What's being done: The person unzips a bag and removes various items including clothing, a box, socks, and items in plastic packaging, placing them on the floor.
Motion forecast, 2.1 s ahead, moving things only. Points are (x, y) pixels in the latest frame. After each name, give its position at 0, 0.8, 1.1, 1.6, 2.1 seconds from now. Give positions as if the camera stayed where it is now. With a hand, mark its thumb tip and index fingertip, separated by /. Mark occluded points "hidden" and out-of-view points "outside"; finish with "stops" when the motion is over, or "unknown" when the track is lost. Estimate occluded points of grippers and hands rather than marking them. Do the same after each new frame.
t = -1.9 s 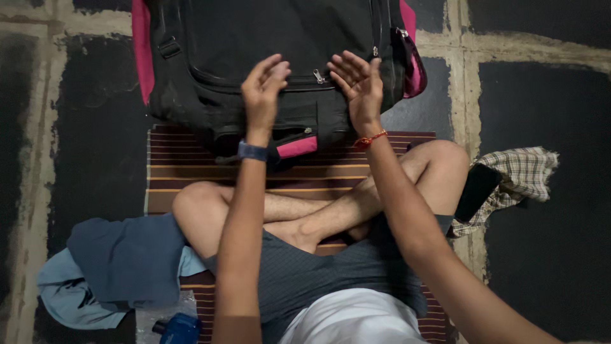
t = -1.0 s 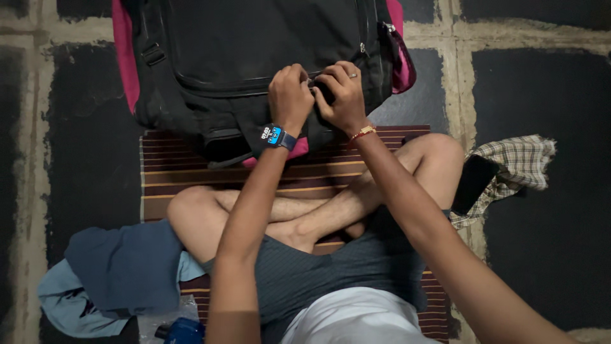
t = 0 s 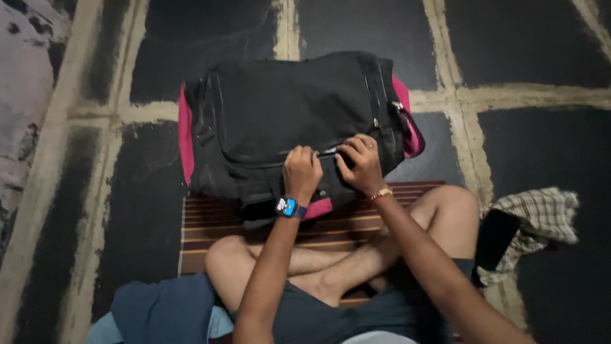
left hand: (315, 153)/(312, 155) (239, 159)/(237, 160) (215, 151)/(211, 152) (205, 114)/(201, 110) (228, 107)/(219, 102)

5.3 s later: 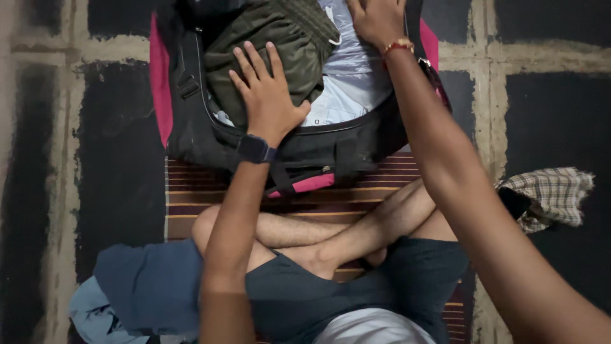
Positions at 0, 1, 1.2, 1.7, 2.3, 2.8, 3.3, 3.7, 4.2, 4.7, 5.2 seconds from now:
black and pink duffel bag: (294, 81) (299, 87) (303, 88) (307, 90) (306, 93) (309, 87) (302, 104) (304, 98) (303, 97) (313, 84) (313, 84)
olive green shorts with red trim: (267, 55) (267, 55) (267, 55) (267, 55) (267, 55) (267, 55) (267, 55) (267, 55) (267, 55) (267, 55) (320, 99)
left hand: (309, 99)/(269, 41) (194, 46)/(191, 30) (193, 30)/(184, 23) (206, 54)/(207, 40) (169, 0)/(176, 2) (215, 36)/(208, 23) (189, 11)/(199, 9) outside outside (320, 96)/(293, 47) (296, 90)/(291, 54)
right hand: (349, 2)/(356, 4) (298, 121)/(272, 75) (296, 120)/(290, 71) (313, 34)/(305, 40) (329, 46)/(313, 46) (331, 18)/outside (385, 0)/outside outside outside (333, 76)/(339, 66) (331, 102)/(331, 77)

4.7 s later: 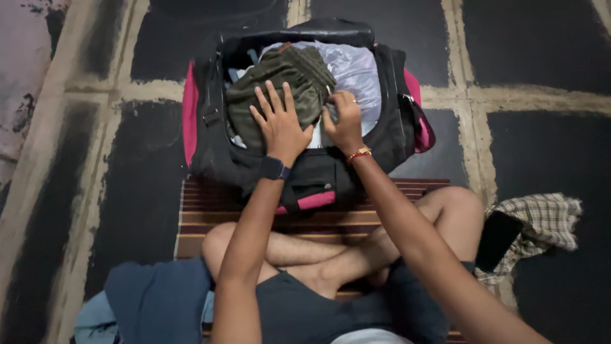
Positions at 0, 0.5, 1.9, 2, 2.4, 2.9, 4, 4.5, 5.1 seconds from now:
olive green shorts with red trim: (277, 96) (284, 103) (306, 113) (306, 115) (303, 124) (300, 124) (296, 126) (297, 122) (323, 128)
left hand: (312, 126)/(285, 82) (290, 122)/(284, 88) (296, 142)/(280, 125) (282, 140)/(269, 134) (284, 136)/(278, 137) (321, 162)/(317, 135) (291, 145)/(255, 124) (289, 160)/(267, 153) (295, 156)/(276, 136)
right hand: (324, 107)/(330, 98) (323, 132)/(322, 109) (337, 134)/(339, 104) (334, 132)/(339, 104) (336, 128)/(350, 112) (312, 130)/(321, 113) (338, 107)/(341, 95) (326, 146)/(333, 120) (371, 138)/(382, 117)

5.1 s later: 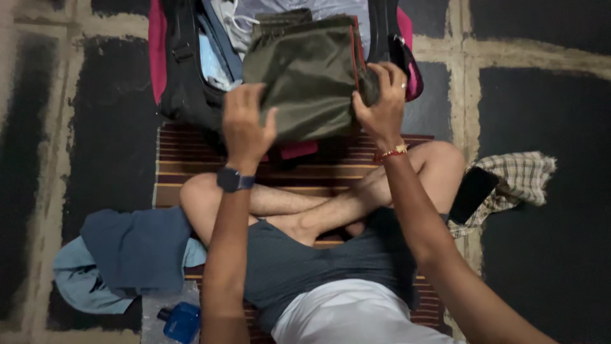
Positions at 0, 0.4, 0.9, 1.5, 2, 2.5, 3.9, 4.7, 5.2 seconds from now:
olive green shorts with red trim: (304, 76) (304, 82) (305, 79) (298, 70) (304, 70) (209, 118) (147, 180) stops
white AJIO plastic package: hidden hidden hidden hidden (274, 60) (274, 60) (274, 60) (280, 71) (276, 70)
left hand: (272, 109)/(250, 83) (298, 152)/(309, 101) (255, 142)/(265, 96) (263, 68)/(252, 62) (295, 77)/(273, 62) (195, 129)/(167, 122) (165, 109)/(157, 103) (288, 79)/(255, 65) (289, 93)/(268, 63)
right hand: (357, 93)/(371, 69) (323, 154)/(318, 105) (348, 130)/(336, 103) (342, 65)/(348, 68) (332, 54)/(346, 48) (234, 80)/(250, 81) (211, 120)/(204, 116) (297, 85)/(306, 55) (293, 96)/(281, 57)

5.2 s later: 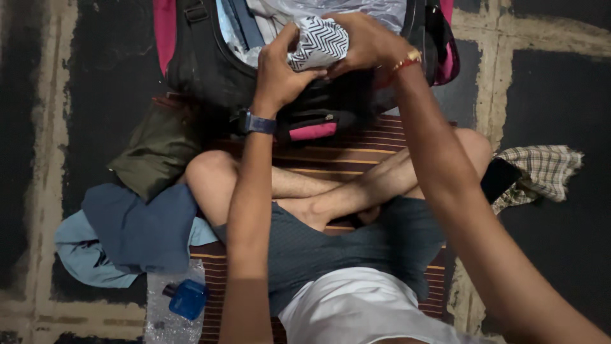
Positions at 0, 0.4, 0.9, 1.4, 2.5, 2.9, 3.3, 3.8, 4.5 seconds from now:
white AJIO plastic package: (315, 43) (287, 37) (297, 56) (293, 64) (124, 137) (138, 146) (154, 135) stops
translucent plastic bag of clothes: (368, 10) (368, 10) (368, 10) (368, 10) (368, 10) (368, 10) (368, 10) outside outside
left hand: (324, 70)/(306, 34) (232, 50)/(219, 30) (283, 69)/(247, 52) (285, 80)/(250, 54) (125, 146)/(87, 155) (134, 156)/(91, 169) (230, 45)/(209, 34) (350, 50)/(341, 36) outside
right hand: (326, 74)/(318, 26) (311, 44)/(316, 15) (307, 117)/(289, 82) (325, 57)/(346, 25) (167, 135)/(156, 86) (186, 156)/(173, 135) (269, 80)/(264, 69) (377, 34)/(405, 2) (387, 29)/outside

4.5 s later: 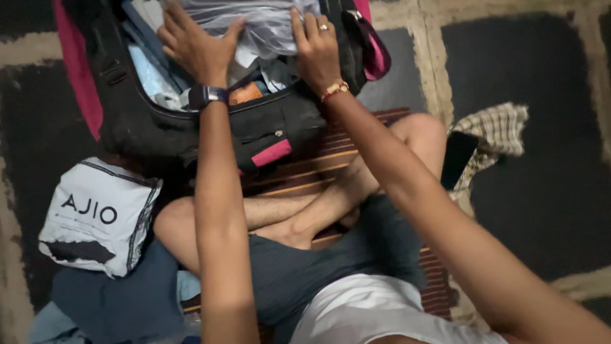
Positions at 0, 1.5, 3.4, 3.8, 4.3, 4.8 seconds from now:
translucent plastic bag of clothes: (253, 21) (248, 49) (260, 62) (252, 68) (220, 41) (226, 55)
left hand: (238, 18)/outside (200, 40)/(160, 18) (209, 17)/(191, 13) (251, 60)/(207, 43) (209, 59)/(202, 42) (244, 106)/(226, 78)
right hand: (301, 39)/(295, 6) (300, 61)/(296, 39) unknown

